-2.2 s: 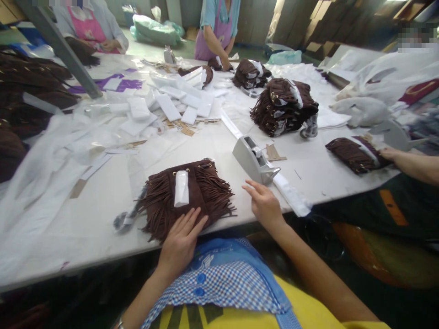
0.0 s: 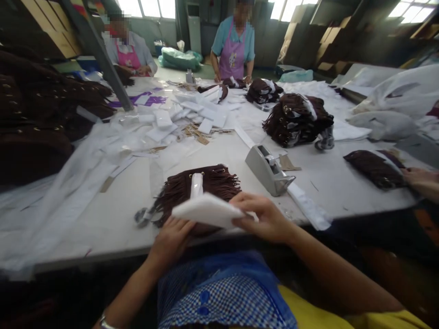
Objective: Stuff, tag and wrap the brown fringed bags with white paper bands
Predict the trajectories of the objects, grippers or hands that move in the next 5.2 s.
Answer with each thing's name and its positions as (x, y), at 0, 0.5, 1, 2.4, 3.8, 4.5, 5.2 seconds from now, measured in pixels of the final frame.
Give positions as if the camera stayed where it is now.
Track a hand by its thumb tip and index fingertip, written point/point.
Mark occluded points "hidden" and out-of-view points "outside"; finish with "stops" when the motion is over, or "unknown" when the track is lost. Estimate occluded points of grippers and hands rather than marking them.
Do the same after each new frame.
brown fringed bag: (198, 189) (200, 198) (202, 199) (193, 199) stops
white foam pad: (208, 211) (193, 251) hidden hidden hidden hidden hidden
white paper band: hidden hidden hidden (303, 192) (264, 193) (229, 221) (205, 208)
left hand: (190, 231)/(201, 215) (171, 226)/(201, 211) (203, 238)/(207, 220) (206, 235)/(216, 225) (207, 222)/(208, 208) (208, 228)/(211, 221) (206, 236)/(208, 240)
right hand: (236, 220)/(227, 214) (214, 245)/(205, 240) (223, 232)/(216, 229) (286, 174)/(282, 169) (238, 204)/(230, 194) (210, 223)/(204, 208) (194, 189)/(185, 186)

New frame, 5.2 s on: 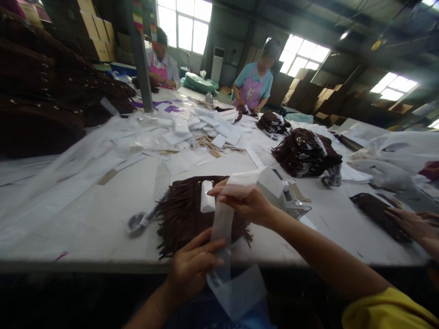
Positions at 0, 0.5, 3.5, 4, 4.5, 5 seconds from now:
brown fringed bag: (195, 212) (195, 212) (213, 199) stops
white foam pad: hidden hidden (233, 216) (236, 230) hidden hidden
white paper band: (223, 224) (209, 209) (214, 200) (220, 200) (221, 201) (221, 204)
left hand: (215, 260)/(218, 266) (199, 238)/(217, 229) (220, 224)/(215, 202) (223, 234)/(228, 219) (217, 240)/(227, 224) (221, 234)/(210, 204)
right hand: (219, 198)/(207, 194) (200, 178)/(194, 179) (231, 216)/(222, 213) (229, 274)/(221, 276) (236, 251)/(227, 242) (239, 231)/(238, 231)

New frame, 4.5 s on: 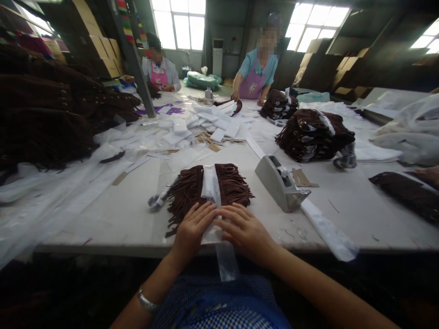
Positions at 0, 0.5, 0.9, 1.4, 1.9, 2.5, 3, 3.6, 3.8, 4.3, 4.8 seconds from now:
white paper band: (211, 190) (209, 193) (209, 203) (213, 213) (212, 211) (214, 209) (214, 208) (215, 203) (217, 191) (216, 194) (215, 197)
left hand: (210, 225)/(219, 211) (214, 220)/(199, 193) (212, 223)/(211, 203) (204, 225)/(218, 210) (202, 224)/(218, 210) (201, 222)/(219, 209) (208, 222)/(219, 208) (213, 223)/(220, 206) (214, 228)/(221, 210) unknown
right hand: (225, 234)/(215, 226) (224, 215)/(221, 215) (221, 228)/(214, 230) (233, 242)/(222, 239) (232, 260)/(216, 252) (229, 259)/(219, 254) (227, 293)/(218, 287) (224, 316)/(217, 307) unknown

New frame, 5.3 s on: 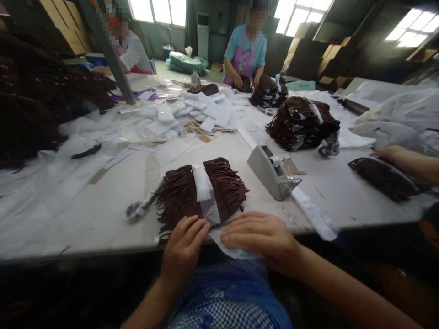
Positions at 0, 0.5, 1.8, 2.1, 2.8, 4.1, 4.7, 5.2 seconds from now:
white paper band: (208, 203) (205, 199) (200, 178) (205, 189) (207, 196) (206, 195) (208, 200) (205, 195)
piece of clear tape: hidden hidden hidden hidden (289, 170) (257, 192) (194, 180) (199, 172)
left hand: (200, 236)/(209, 225) (199, 230)/(201, 215) unknown
right hand: (245, 245)/(224, 244) (201, 183)/(199, 183) (199, 187)/(199, 167) (204, 180)/(204, 162) (292, 173)/(288, 176) (263, 192)/(259, 194) (197, 181)/(199, 177) (197, 159)/(195, 157)

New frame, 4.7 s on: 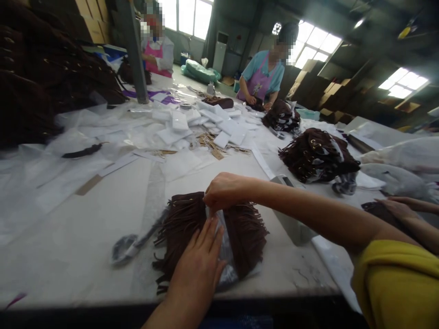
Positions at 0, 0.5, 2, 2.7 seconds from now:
brown fringed bag: (211, 239) (211, 239) (231, 258) (219, 241)
white paper band: (222, 239) (219, 231) (229, 263) (220, 230)
piece of clear tape: (209, 209) (213, 198) (228, 215) (216, 205)
left hand: (220, 256)/(224, 228) (220, 256)/(225, 229) (205, 310)/(214, 293) (221, 263)/(234, 237)
right hand: (212, 212)/(214, 207) (213, 183)/(210, 179) (264, 309)/(256, 291) (232, 203)/(226, 194)

